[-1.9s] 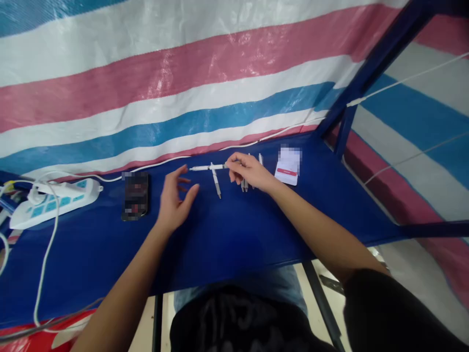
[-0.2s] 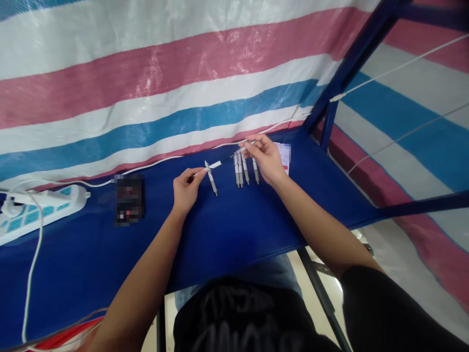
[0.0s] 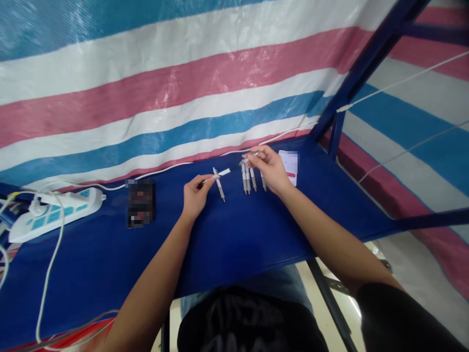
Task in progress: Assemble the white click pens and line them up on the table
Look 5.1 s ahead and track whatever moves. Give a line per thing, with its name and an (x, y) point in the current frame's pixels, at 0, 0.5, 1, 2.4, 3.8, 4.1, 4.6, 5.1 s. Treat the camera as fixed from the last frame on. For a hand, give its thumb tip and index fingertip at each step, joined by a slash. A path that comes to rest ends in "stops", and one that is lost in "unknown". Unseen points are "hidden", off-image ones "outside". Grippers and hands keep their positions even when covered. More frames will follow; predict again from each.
white click pen with grey grip: (226, 171) (227, 173) (221, 176) (225, 155) (231, 162) (233, 163) (234, 163) (235, 169)
left hand: (214, 176)/(214, 176) (211, 173)/(209, 190) (209, 174)/(208, 184) (224, 141)/(217, 149) (239, 155)/(230, 151) (240, 156)/(233, 150) (239, 156)/(232, 146) (242, 162)/(238, 154)
right hand: (245, 153)/(249, 151) (231, 171)/(236, 164) (226, 171)/(234, 170) (241, 159)/(246, 175) (246, 158)/(256, 173) (244, 163)/(255, 175) (238, 171)/(244, 179) (237, 173)/(244, 181)

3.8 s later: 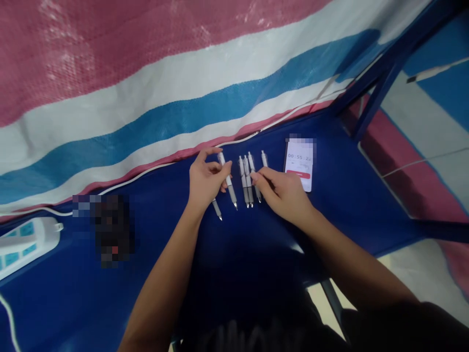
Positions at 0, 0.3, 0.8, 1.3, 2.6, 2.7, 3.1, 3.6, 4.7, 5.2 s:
white click pen with grey grip: (228, 180) (229, 180) (231, 179) (233, 185) (231, 182) (233, 183) (234, 182) (233, 183) (237, 185) (238, 188)
left hand: (236, 160)/(223, 150) (238, 161)/(227, 148) (236, 161)/(225, 143) (241, 167)/(234, 153) (235, 161)/(227, 150) (237, 163)/(229, 152) (237, 163)/(229, 150) (237, 161)/(228, 150) (236, 168)/(234, 157) (209, 182)/(203, 168)
right hand: (250, 173)/(263, 190) (247, 182)/(263, 195) (237, 188)/(246, 195) (236, 188)/(246, 196) (245, 182)/(250, 188) (246, 180)/(252, 187) (263, 168)/(258, 177) (279, 157)/(263, 172) (243, 183)/(249, 190) (240, 191)/(244, 195)

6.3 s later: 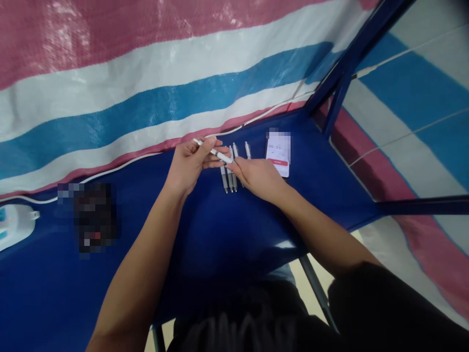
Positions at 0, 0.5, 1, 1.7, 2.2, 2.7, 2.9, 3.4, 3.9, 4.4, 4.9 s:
white click pen with grey grip: (218, 154) (224, 161) (218, 154) (216, 160) (200, 157) (199, 149) (203, 149) (199, 151) (217, 150) (233, 137) (237, 135)
left hand: (218, 132)/(220, 143) (208, 138)/(212, 132) (217, 128)/(215, 141) (221, 125)/(220, 136) (205, 125)/(205, 140) (201, 138)/(201, 145) (200, 138)/(202, 145) (212, 142)/(211, 152) (224, 159)/(228, 156) (220, 156)/(226, 157) (220, 156)/(226, 156)
right hand: (225, 164)/(234, 173) (229, 149)/(251, 175) (229, 157)/(236, 168) (227, 160)/(243, 172) (225, 157)/(241, 160) (231, 150)/(238, 162) (230, 155)/(238, 155) (245, 139)/(250, 141) (253, 136)/(260, 134) (268, 122)/(280, 114) (273, 120)/(285, 113)

